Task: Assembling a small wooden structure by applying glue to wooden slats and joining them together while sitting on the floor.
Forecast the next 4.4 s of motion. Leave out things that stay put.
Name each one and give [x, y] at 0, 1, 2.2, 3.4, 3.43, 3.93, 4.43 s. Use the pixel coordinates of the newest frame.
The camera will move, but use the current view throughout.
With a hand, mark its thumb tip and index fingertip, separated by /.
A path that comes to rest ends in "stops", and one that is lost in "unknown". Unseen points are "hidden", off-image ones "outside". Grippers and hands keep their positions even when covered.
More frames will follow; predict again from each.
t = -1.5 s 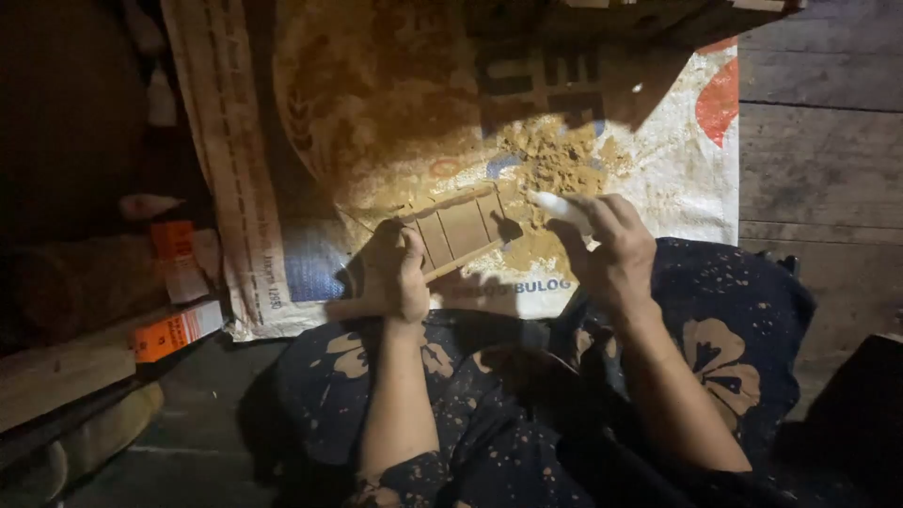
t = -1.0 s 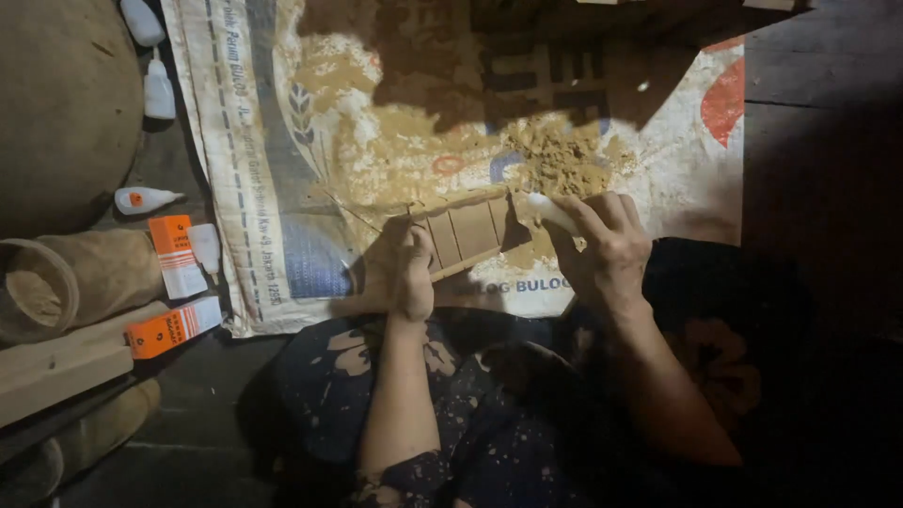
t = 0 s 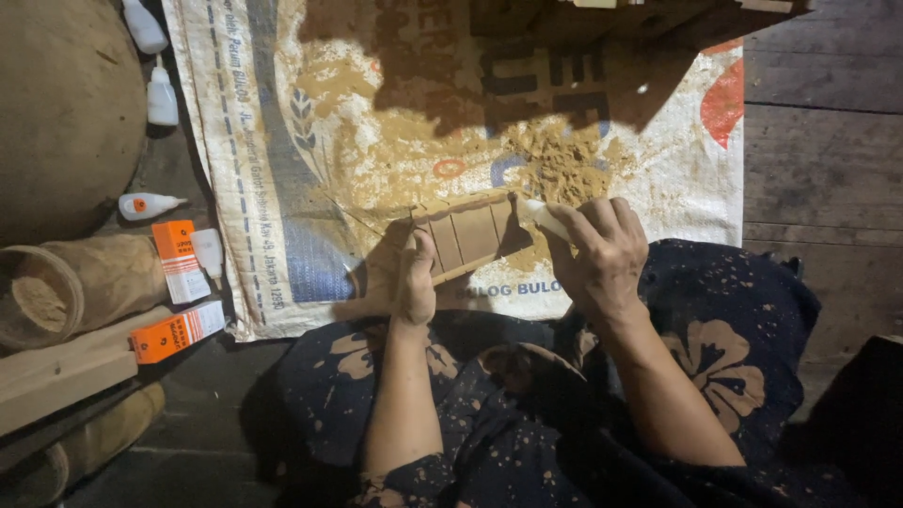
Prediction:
small wooden slatted house: [466, 236] [454, 227] [453, 230] [473, 243] [472, 244] [480, 240] [486, 224]
white glue bottle with orange label: [550, 219] [648, 155] stops
left hand: [420, 236]/[441, 218] [406, 219]/[420, 224] [363, 227]/[396, 222] [382, 231]/[425, 248] [382, 231]/[423, 248] [398, 234]/[429, 256] [389, 242]/[391, 251]
right hand: [549, 219]/[552, 213] [624, 189]/[667, 158] [510, 241]/[511, 233] [559, 206]/[531, 202] [558, 206]/[530, 201] [553, 200]/[528, 207] [535, 224]/[540, 192]

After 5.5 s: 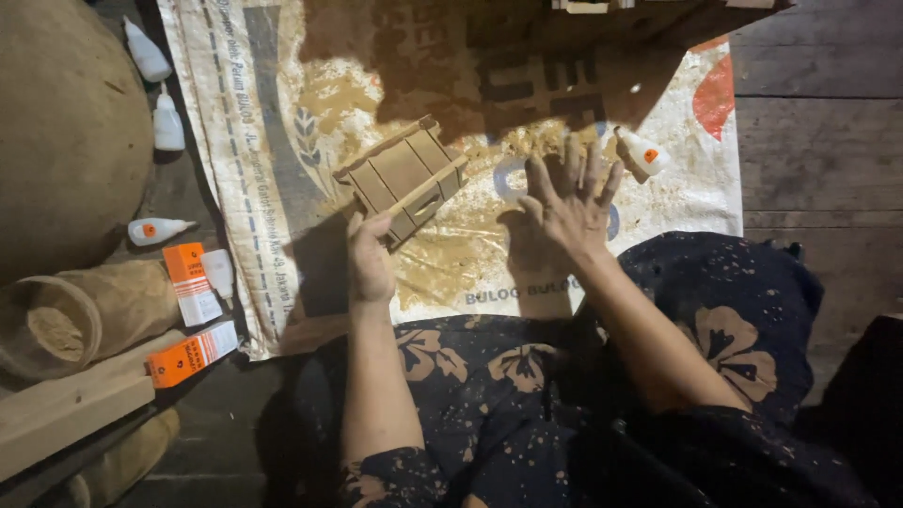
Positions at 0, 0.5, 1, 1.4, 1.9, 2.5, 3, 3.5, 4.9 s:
small wooden slatted house: [404, 182] [450, 191] [463, 202] [466, 206] [475, 206] [471, 206] [457, 204] [456, 203] [456, 192]
left hand: [382, 225]/[375, 218] [459, 252]/[416, 222] [459, 251]/[440, 244] [463, 252]/[448, 242] [458, 260]/[451, 261] [453, 260]/[446, 261] [453, 247]/[421, 248] [453, 245]/[434, 253] [462, 238]/[439, 236]
right hand: [521, 190]/[533, 148] [550, 168]/[555, 171] [523, 213]/[528, 201] [529, 213]/[535, 191] [529, 221]/[539, 192] [524, 225]/[540, 195] [536, 204]/[539, 188] [560, 192]/[568, 200] [523, 189]/[531, 200]

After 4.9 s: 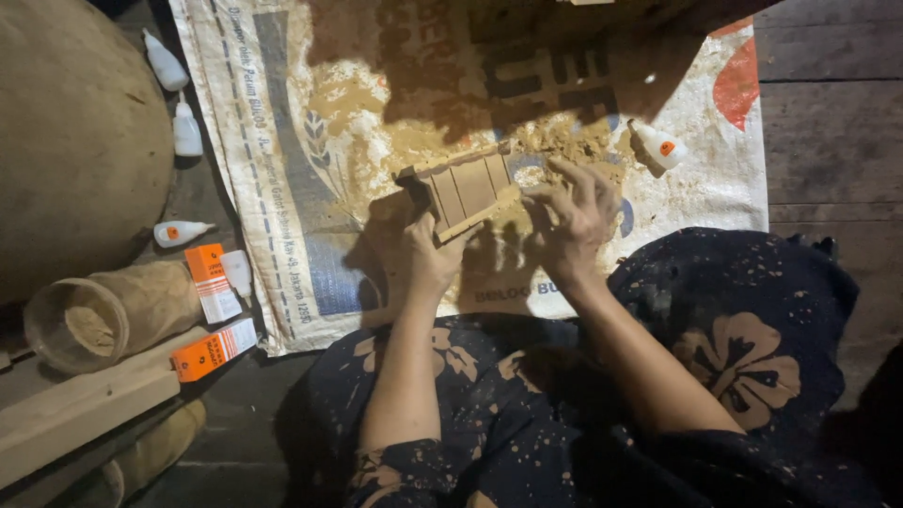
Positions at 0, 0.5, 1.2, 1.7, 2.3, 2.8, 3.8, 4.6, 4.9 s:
left hand: [469, 236]/[446, 234] [464, 237]/[444, 235] [464, 240]/[443, 236] [454, 234]/[446, 230] [450, 239]/[443, 227] [461, 237]/[445, 237] [454, 241]/[448, 224] [467, 230]/[451, 227] [463, 230]/[447, 225]
right hand: [528, 187]/[536, 198] [503, 215]/[501, 205] [563, 196]/[565, 195] [479, 206]/[483, 207] [487, 226]/[485, 214] [574, 177]/[579, 185] [459, 243]/[458, 217] [580, 189]/[582, 195] [578, 202]/[580, 197]

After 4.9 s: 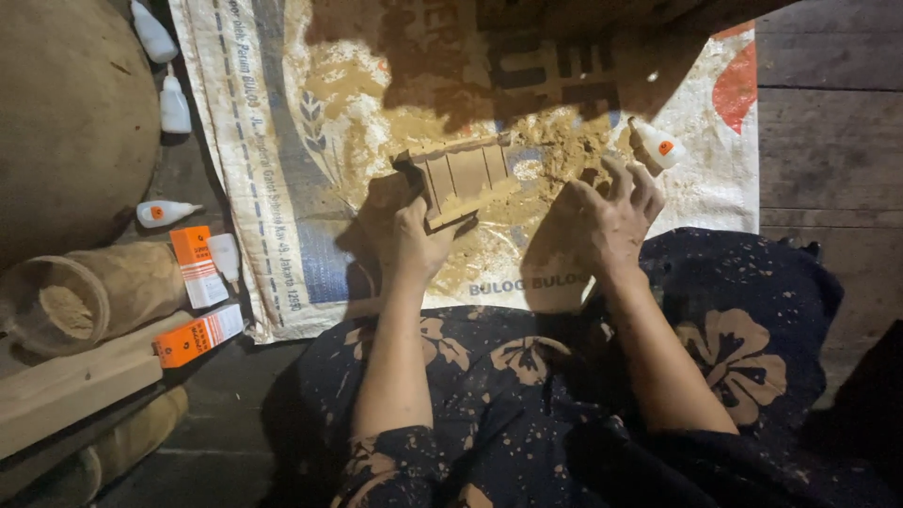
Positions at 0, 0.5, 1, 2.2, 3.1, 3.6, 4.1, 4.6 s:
left hand: [463, 222]/[447, 217] [463, 220]/[452, 210] [446, 217]/[442, 228] [444, 226]/[442, 211] [451, 222]/[443, 214] [453, 228]/[438, 229] [449, 223]/[446, 215] [440, 228]/[430, 226]
right hand: [577, 199]/[581, 194] [480, 204]/[489, 214] [431, 246]/[432, 217] [472, 235]/[475, 210] [484, 229]/[489, 207] [495, 220]/[509, 191] [463, 241]/[471, 198] [451, 246]/[448, 217]

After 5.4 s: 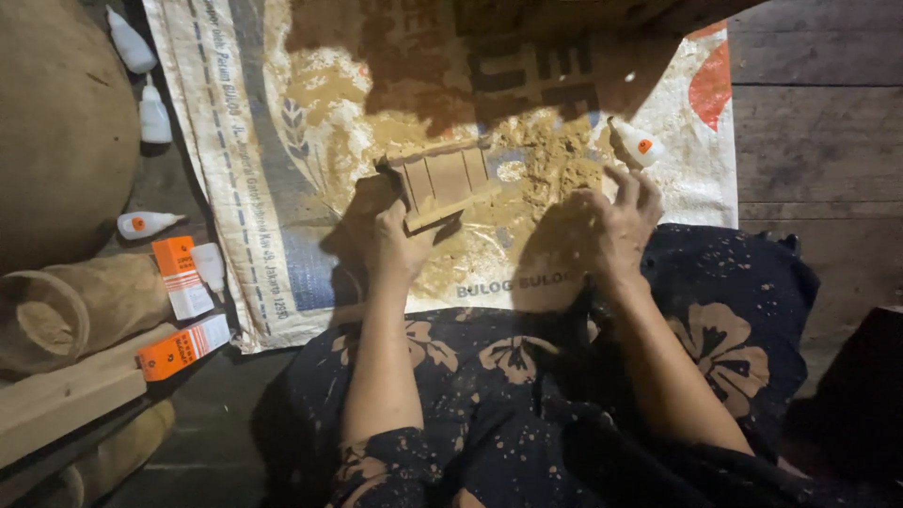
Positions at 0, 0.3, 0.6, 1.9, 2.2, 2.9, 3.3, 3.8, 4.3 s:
left hand: [436, 225]/[427, 214] [436, 226]/[427, 220] [437, 227]/[422, 233] [438, 228]/[425, 231] [437, 229]/[425, 226] stops
right hand: [574, 203]/[582, 199] [571, 199]/[575, 204] [514, 205]/[514, 193] [497, 193]/[504, 164] [538, 185]/[540, 174] [492, 200]/[499, 180] [488, 183]/[501, 153] [560, 196]/[562, 190] [494, 186]/[496, 195]

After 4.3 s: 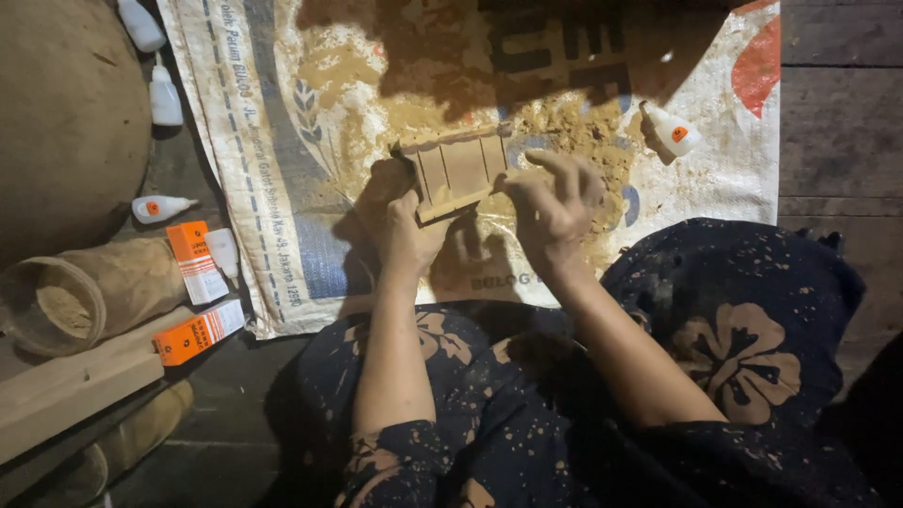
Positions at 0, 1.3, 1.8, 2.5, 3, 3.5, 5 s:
left hand: [456, 215]/[439, 211] [451, 216]/[438, 210] [449, 218]/[438, 212] [454, 214]/[441, 205] [451, 212]/[440, 203] [447, 219]/[435, 211] [436, 225]/[435, 219]
right hand: [512, 174]/[513, 183] [533, 193]/[508, 191] [570, 183]/[573, 195] [515, 200]/[488, 183] [510, 211]/[479, 194] [505, 209]/[471, 195] [453, 228]/[447, 211]

